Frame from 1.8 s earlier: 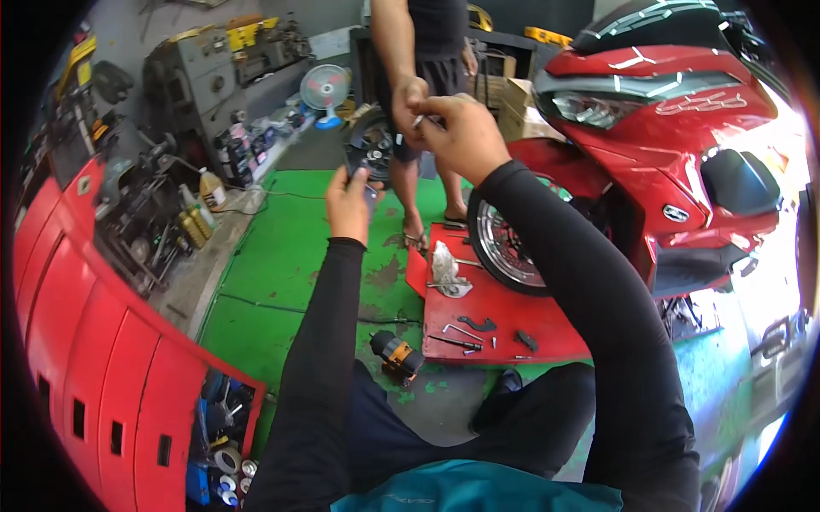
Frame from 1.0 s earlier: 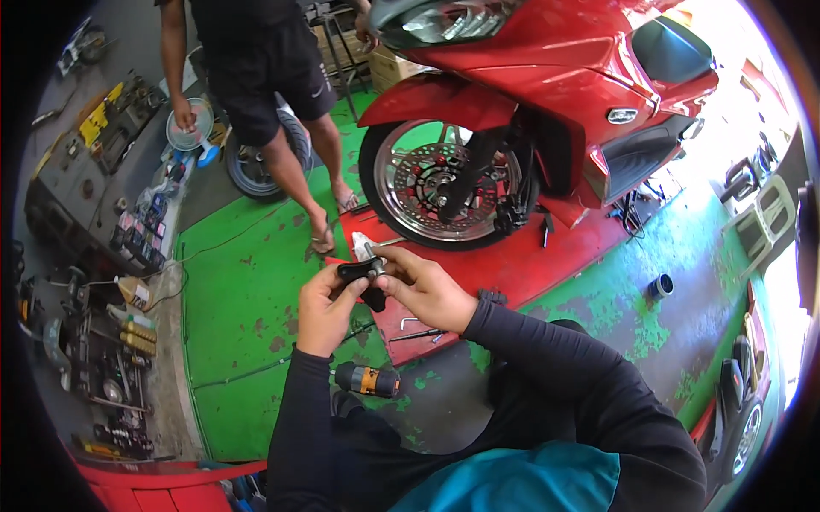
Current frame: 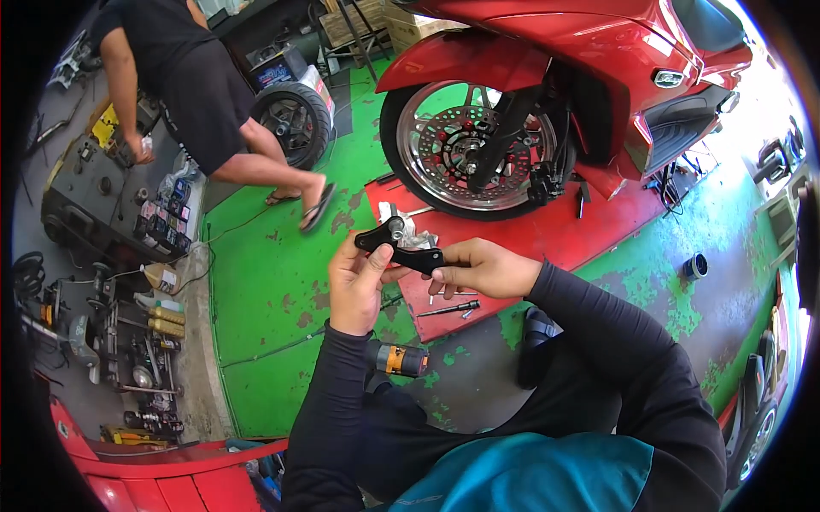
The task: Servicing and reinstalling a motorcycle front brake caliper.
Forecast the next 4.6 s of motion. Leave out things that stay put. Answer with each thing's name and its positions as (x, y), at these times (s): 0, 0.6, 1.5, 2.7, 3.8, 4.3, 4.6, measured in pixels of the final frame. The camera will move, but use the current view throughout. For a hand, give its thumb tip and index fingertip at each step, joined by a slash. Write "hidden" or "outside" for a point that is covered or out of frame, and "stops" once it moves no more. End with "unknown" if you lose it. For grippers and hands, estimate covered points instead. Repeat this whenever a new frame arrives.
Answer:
black caliper mounting bracket with pins: (401, 251) (406, 245) (418, 242) (421, 244) (426, 246) (413, 254) (408, 260)
left hand: (384, 246)/(385, 232) (383, 260)/(380, 245) (387, 270)/(392, 252) (393, 274)/(398, 256) (396, 273)/(393, 261) (387, 260)/(386, 250) (383, 258)/(383, 249)
right hand: (434, 278)/(429, 281) (445, 243)/(435, 230) (460, 245)/(445, 231) (459, 244)/(446, 229) (448, 248)/(443, 229) (441, 260)/(437, 246) (441, 271)/(437, 255)

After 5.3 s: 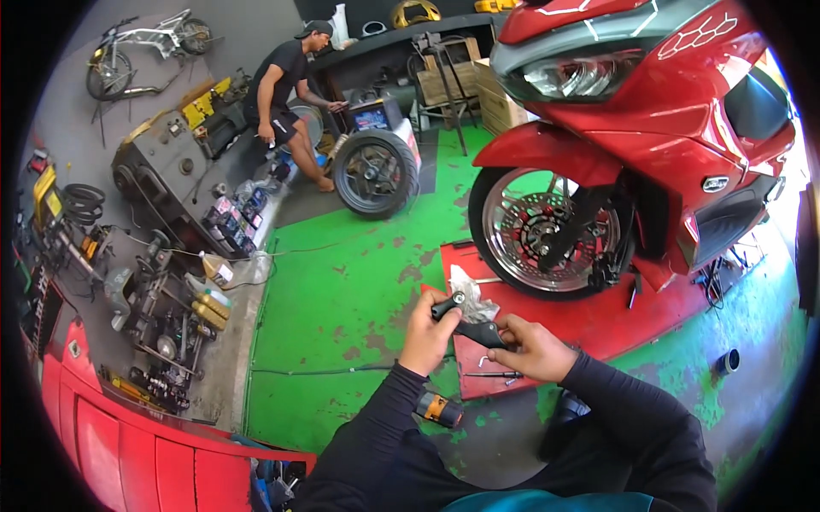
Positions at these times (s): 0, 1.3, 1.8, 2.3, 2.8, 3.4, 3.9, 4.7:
black caliper mounting bracket with pins: (471, 326) hidden (447, 388) (475, 375) (490, 356) (492, 351) (494, 345) (488, 334)
black front brake caliper: (606, 270) (606, 270) (606, 270) (606, 270) (606, 270) (607, 266) (613, 264) (626, 291)
left hand: (455, 309)/(450, 307) (452, 340)/(458, 329) (449, 348)/(455, 339) (466, 355)/(468, 349) (478, 356)/(483, 352) (489, 362)/(490, 354) (490, 354)/(492, 347) (484, 342)/(489, 336)
right hand: (493, 355)/(498, 334) (457, 420)/(446, 348) (454, 421)/(447, 348) (480, 407)/(477, 325) (486, 397)/(499, 306) (593, 260)/(635, 260) (595, 271)/(621, 260) (649, 270)/(619, 264)

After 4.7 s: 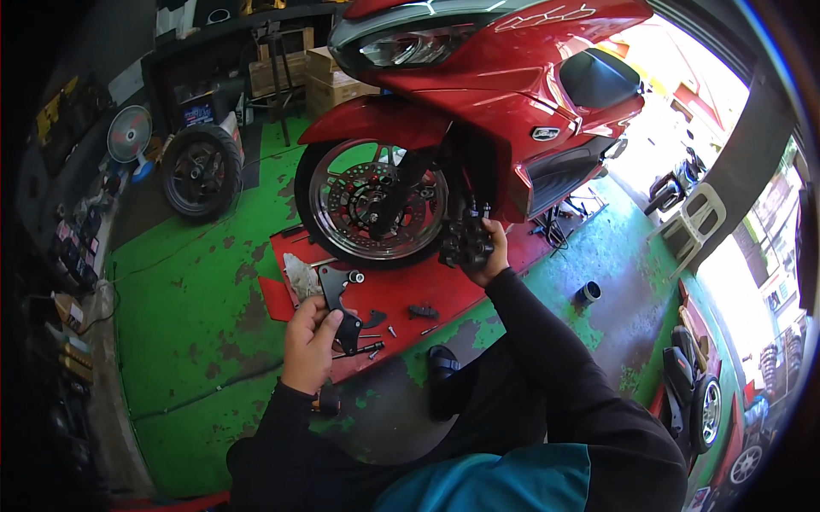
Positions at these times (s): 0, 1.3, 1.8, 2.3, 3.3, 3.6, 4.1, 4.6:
black caliper mounting bracket with pins: (338, 305) (342, 309) (349, 306) (365, 311) (349, 380) (329, 379) (294, 277) (418, 266)
black front brake caliper: (466, 242) (461, 238) (462, 238) (441, 244) (427, 222) (436, 225) (443, 232) (443, 232)
left hand: (336, 313)/(340, 307) (335, 308)/(340, 299) (349, 312)/(342, 295) (358, 312)/(339, 285) (339, 390)/(316, 359) (321, 387)/(297, 360) (278, 297)/(251, 273) (404, 274)/(393, 247)
right hand: (486, 220)/(455, 219) (483, 215)/(450, 214) (484, 214)/(451, 215) (450, 226)/(430, 228) (409, 238)/(437, 223) (408, 232)/(437, 223) (345, 278)/(326, 287) (426, 259)/(410, 265)

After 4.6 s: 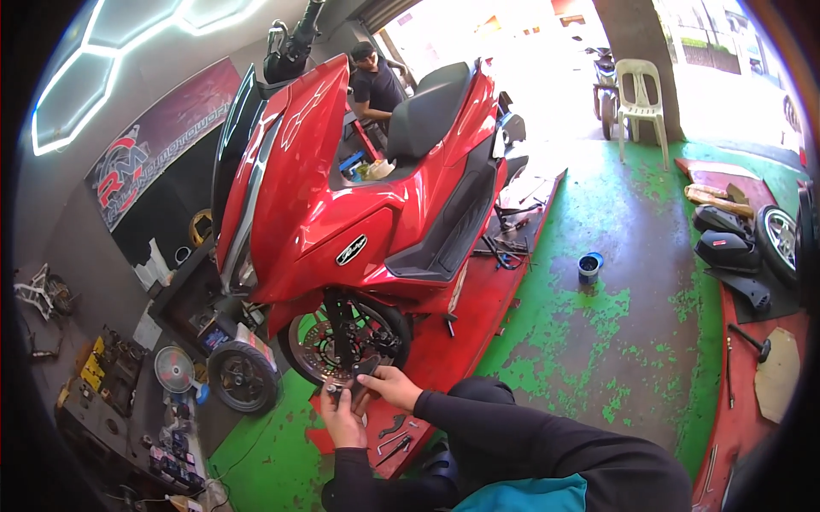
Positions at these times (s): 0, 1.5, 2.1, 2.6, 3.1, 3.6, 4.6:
black caliper mounting bracket with pins: (357, 381) (408, 361) (401, 368) (400, 352) (406, 344) (415, 350) (410, 340)
black front brake caliper: (383, 343) (366, 330) (371, 329) (372, 334) (369, 335) (377, 342) (396, 342)
left hand: (343, 394)/(331, 380) (372, 326)/(362, 321) (382, 325)/(365, 320) (383, 330)/(365, 317) (368, 329)/(367, 323) (369, 340)/(371, 326) (384, 321)/(390, 322)
right hand: (359, 375)/(360, 382) (404, 358)/(422, 366) (399, 362)/(417, 369) (402, 355)/(418, 360) (407, 342)/(422, 352) (416, 350)/(427, 351) (396, 365)/(417, 336)

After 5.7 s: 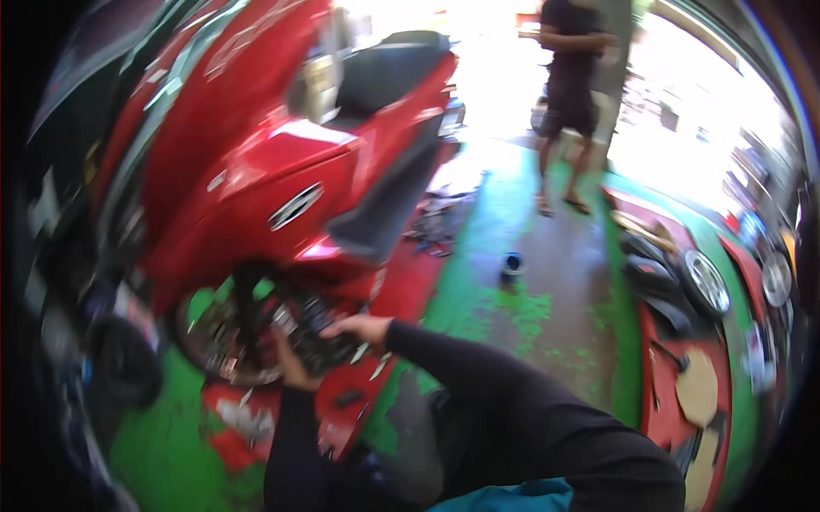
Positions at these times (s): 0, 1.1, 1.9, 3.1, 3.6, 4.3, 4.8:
black caliper mounting bracket with pins: (336, 338) (407, 320) (364, 305) (329, 307) (332, 306) (332, 305) (321, 315)
black front brake caliper: (311, 339) (288, 332) (308, 344) (321, 336) (321, 329) (322, 328) (324, 341)
left hand: (268, 329)/(312, 316) (256, 328)/(283, 310) (285, 328)/(304, 315) (313, 311)/(311, 308) (320, 313)/(310, 308) (323, 315)/(312, 306) (309, 325)/(310, 310)
right hand: (320, 330)/(316, 341) (414, 330)/(415, 330) (369, 303)/(361, 303) (330, 300)/(326, 305) (333, 305)/(333, 306) (333, 308)/(341, 301) (326, 329)/(331, 302)

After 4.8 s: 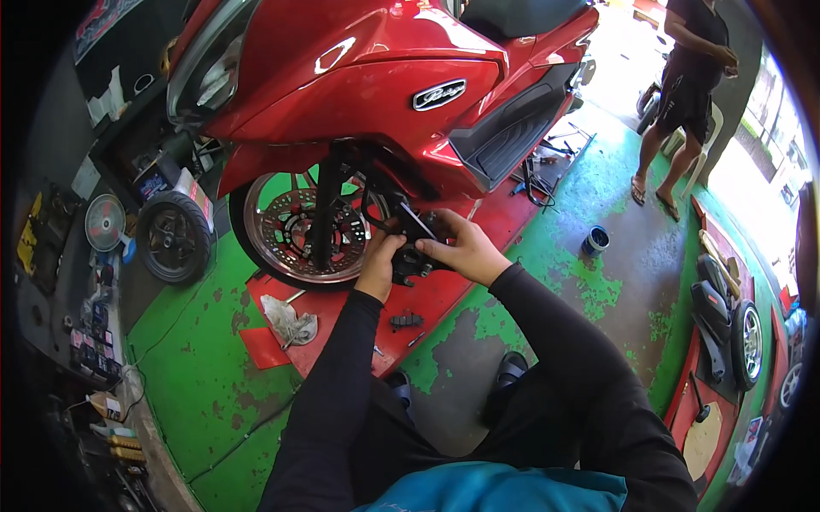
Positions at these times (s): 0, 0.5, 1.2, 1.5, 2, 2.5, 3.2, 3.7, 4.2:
black caliper mounting bracket with pins: (418, 227) (410, 227) (414, 243) (399, 246) (388, 252) (386, 251) (386, 246) hidden hidden
black front brake caliper: (407, 256) (404, 257) (405, 252) (405, 253) (400, 256) (402, 256) (399, 249) (380, 233) (362, 231)
left hand: (398, 235)/(401, 220) (391, 237)/(399, 222) (370, 223)/(400, 220) (359, 223)/(404, 223) (351, 221)/(403, 221) (351, 223)/(397, 220) unknown
right hand: (421, 243)/(431, 216) (416, 248)/(425, 243) (462, 214)/(433, 236) (465, 220)/(434, 242) (465, 227)/(431, 246) (406, 298)/(426, 230) (402, 279)/(418, 234) (401, 254)/(419, 229) (397, 254)/(406, 235)

